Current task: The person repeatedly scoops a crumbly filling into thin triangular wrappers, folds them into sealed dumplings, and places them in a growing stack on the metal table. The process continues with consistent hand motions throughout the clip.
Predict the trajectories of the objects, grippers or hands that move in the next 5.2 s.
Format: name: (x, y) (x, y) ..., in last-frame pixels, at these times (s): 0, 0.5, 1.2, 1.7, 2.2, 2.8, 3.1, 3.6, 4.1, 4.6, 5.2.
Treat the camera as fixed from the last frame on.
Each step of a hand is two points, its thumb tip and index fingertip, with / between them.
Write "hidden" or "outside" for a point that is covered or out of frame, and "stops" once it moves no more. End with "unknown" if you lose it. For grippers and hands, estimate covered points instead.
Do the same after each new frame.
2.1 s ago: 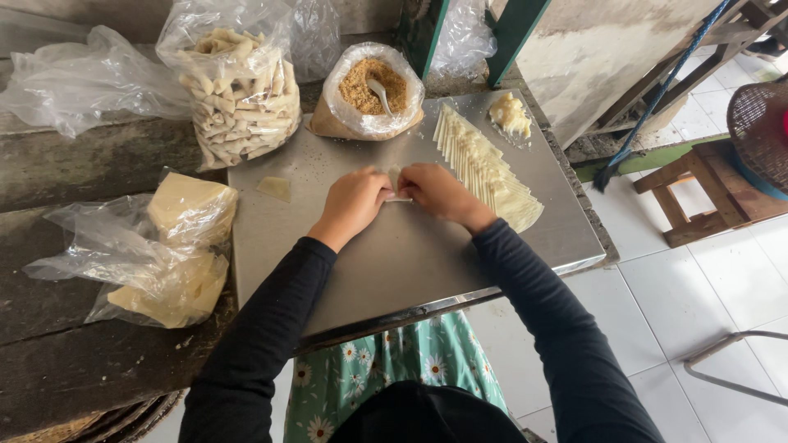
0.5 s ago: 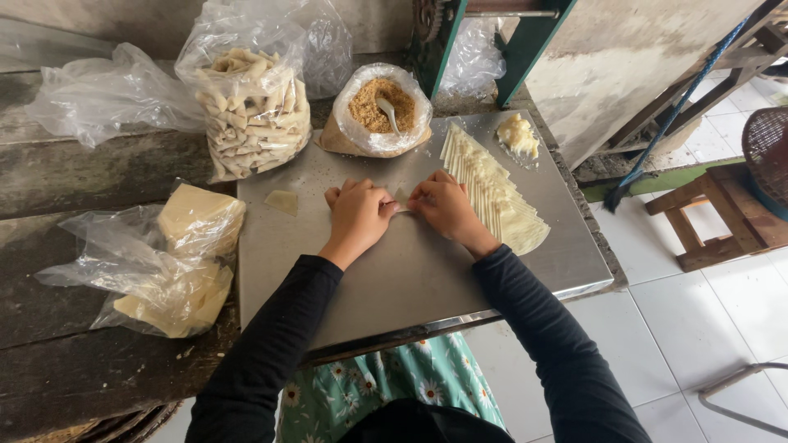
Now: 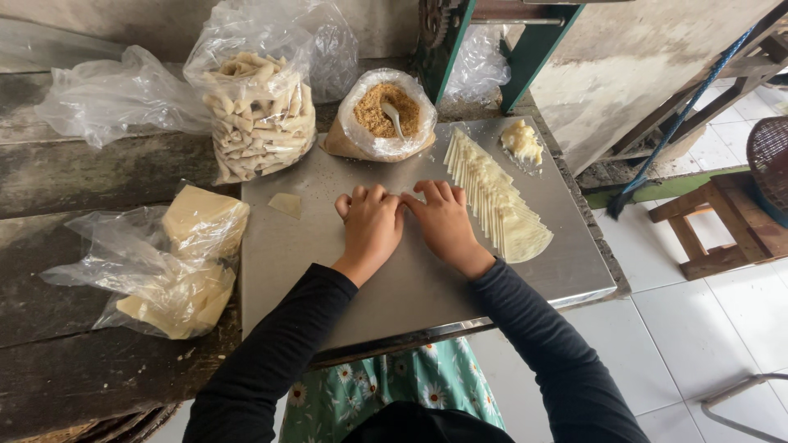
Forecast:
small plastic spoon: (394, 117) (394, 117) (394, 117) (394, 117) (394, 117) (394, 117) (394, 117) (394, 117) (393, 98) (397, 100) (416, 100)
thin triangular pastry wrapper: (401, 199) (399, 186) (264, 33) hidden hidden hidden hidden hidden hidden hidden hidden
thin triangular pastry wrapper: (528, 239) (528, 239) (528, 239) (528, 239) (528, 235) (534, 185) (510, 164) (399, 204) (416, 206) stops
left hand: (400, 206)/(398, 203) (390, 200)/(395, 182) (254, 54)/(247, 56) (496, 260)/(500, 249) (508, 240)/(506, 238) (518, 261)/(516, 248) (485, 242)/(485, 233) (388, 187)/(390, 193) (396, 211)/(390, 197) stops
right hand: (422, 210)/(402, 195) (433, 203)/(405, 184) (520, 230)/(507, 212) (526, 262)/(528, 248) (519, 255)/(520, 248) (546, 163)/(544, 161) (511, 137)/(507, 133) (409, 195)/(406, 188) (399, 125)/(398, 107) (408, 93)/(407, 90) (453, 92)/(440, 94)

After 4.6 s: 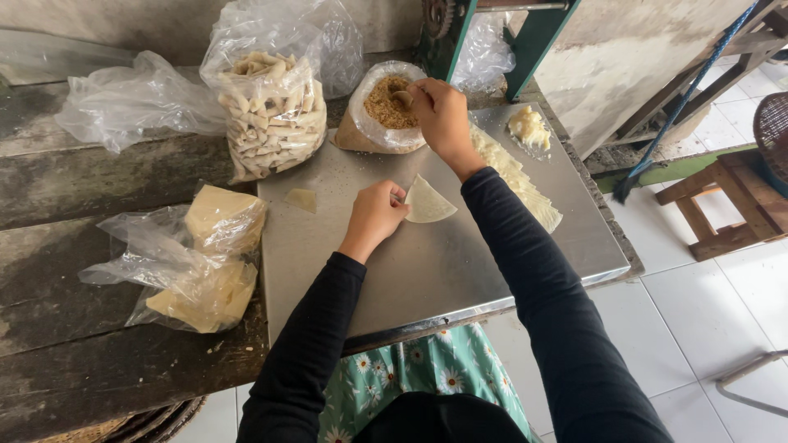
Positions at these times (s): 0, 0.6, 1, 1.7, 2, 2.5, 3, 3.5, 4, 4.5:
small plastic spoon: (404, 97) (422, 96) (441, 175) (444, 213) (453, 210) (411, 106) (403, 110) stops
left hand: (408, 207)/(401, 196) (406, 210)/(401, 193) (404, 210)/(400, 194) (405, 209)/(400, 194) (407, 207)/(402, 194) (411, 209)/(406, 197) (420, 210)/(411, 206) (421, 209)/(414, 209) (420, 209)/(415, 206) (420, 224)/(415, 213)
right hand: (415, 89)/(414, 86) (459, 87)/(446, 90) (480, 161)/(467, 164) (462, 223)/(454, 216) (478, 222)/(471, 216) (423, 119)/(430, 88) (444, 197)/(453, 191) (453, 209)/(456, 206) (430, 220)/(425, 205) (431, 220)/(424, 208)

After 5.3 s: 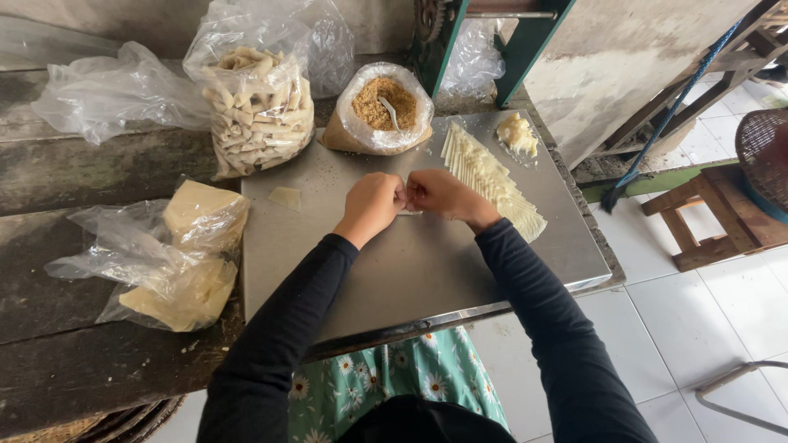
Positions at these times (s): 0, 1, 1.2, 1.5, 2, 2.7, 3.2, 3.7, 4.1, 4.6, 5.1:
thin triangular pastry wrapper: (408, 207) (406, 195) (405, 194) (405, 196) (403, 192) (401, 177) hidden hidden hidden hidden hidden
left hand: (403, 199)/(399, 199) (404, 198)/(396, 200) (402, 196)/(394, 195) (402, 201)/(396, 199) (401, 193)/(395, 194) (395, 189)/(399, 180) (374, 141)/(374, 140) (366, 94)/(365, 59) (503, 248)/(502, 246) (506, 245)/(505, 237) (507, 235)/(503, 227)
right hand: (408, 204)/(416, 197) (414, 199)/(421, 195) (411, 197)/(419, 193) (414, 199)/(415, 194) (413, 192)/(412, 188) (432, 197)/(408, 165) (445, 177)/(423, 152) (456, 157)/(451, 138) (532, 205)/(530, 195) (520, 241)/(521, 235) (524, 230)/(527, 227)

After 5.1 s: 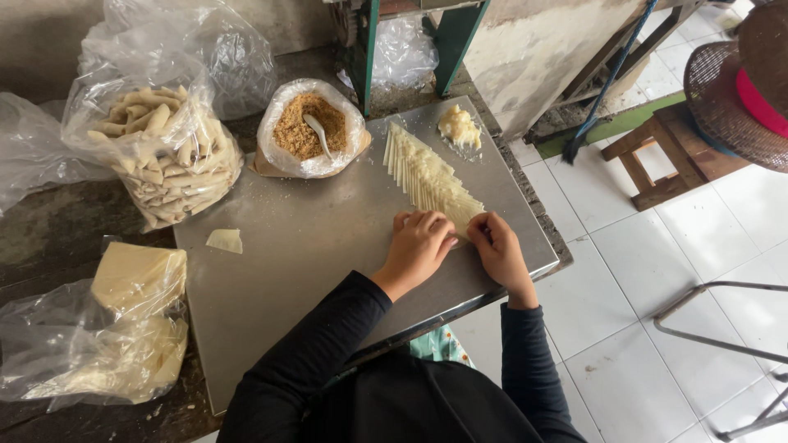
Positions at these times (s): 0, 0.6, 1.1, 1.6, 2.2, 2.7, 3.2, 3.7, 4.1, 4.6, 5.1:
thin triangular pastry wrapper: (468, 219) (473, 209) (469, 212) (471, 211) (475, 216) (477, 173) (389, 218) (361, 220) (329, 204) (335, 208) (339, 222)
left hand: (453, 241)/(449, 233) (459, 257)/(461, 232) (461, 258)/(461, 232) (462, 259)/(462, 232) (461, 260)/(463, 234) (463, 261)/(466, 233) (384, 227)/(367, 167) (355, 211)/(353, 208) (335, 192)/(335, 187) (324, 196)/(323, 188) (333, 251)/(329, 233)
right hand: (472, 231)/(475, 227) (493, 146)/(485, 143) (482, 205)/(494, 202) (481, 225)/(491, 215) (479, 232)/(491, 209) (481, 152)/(485, 129) (393, 208)/(379, 189) (364, 219)/(354, 192) (354, 219)/(341, 187) (358, 197)/(356, 190) (357, 221)/(353, 197)

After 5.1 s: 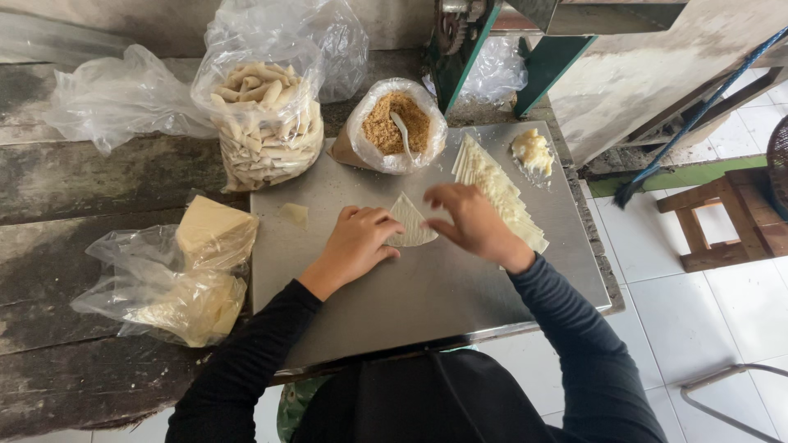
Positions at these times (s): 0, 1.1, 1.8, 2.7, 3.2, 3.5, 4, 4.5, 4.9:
small plastic spoon: (401, 130) (423, 126) (428, 220) (438, 199) (403, 132) stops
left hand: (397, 250)/(397, 232) (391, 235)/(384, 222) (388, 235)/(383, 223) (389, 231)/(385, 221) (396, 237)/(392, 223) (395, 235)/(391, 225) (398, 234)/(393, 232) (397, 249)/(395, 244) (401, 239)/(392, 234)
right hand: (425, 226)/(427, 204) (448, 115)/(439, 116) (464, 216)/(453, 216) (463, 220)/(461, 218) (429, 194)/(433, 180) (433, 241)/(439, 232) (413, 241)/(409, 234) (406, 250)/(402, 237) (404, 235)/(404, 230)

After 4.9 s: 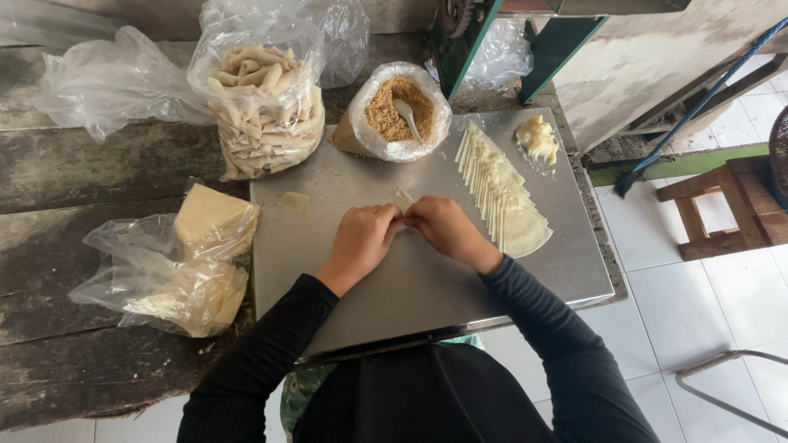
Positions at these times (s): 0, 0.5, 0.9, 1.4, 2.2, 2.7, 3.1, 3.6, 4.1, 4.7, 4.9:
thin triangular pastry wrapper: (404, 208) (404, 208) (401, 208) (401, 206) (405, 213) (409, 200) (408, 179) hidden hidden hidden hidden
left hand: (404, 226)/(395, 221) (403, 232)/(394, 227) (399, 212)/(391, 213) (396, 207)/(388, 207) (396, 214)/(389, 207) (407, 194)/(400, 192) (406, 181)/(405, 174) (226, 36)/(203, 55) (350, 106)/(356, 106) (510, 246)/(504, 241) (514, 249)/(515, 238)
right hand: (406, 222)/(407, 216) (411, 224)/(411, 216) (403, 213)/(413, 208) (409, 207)/(413, 203) (412, 206)/(417, 200) (438, 171)/(441, 174) (507, 204)/(500, 203) (576, 239)/(566, 239) (517, 263)/(520, 248) (517, 250)/(519, 242) (536, 223)/(535, 221)

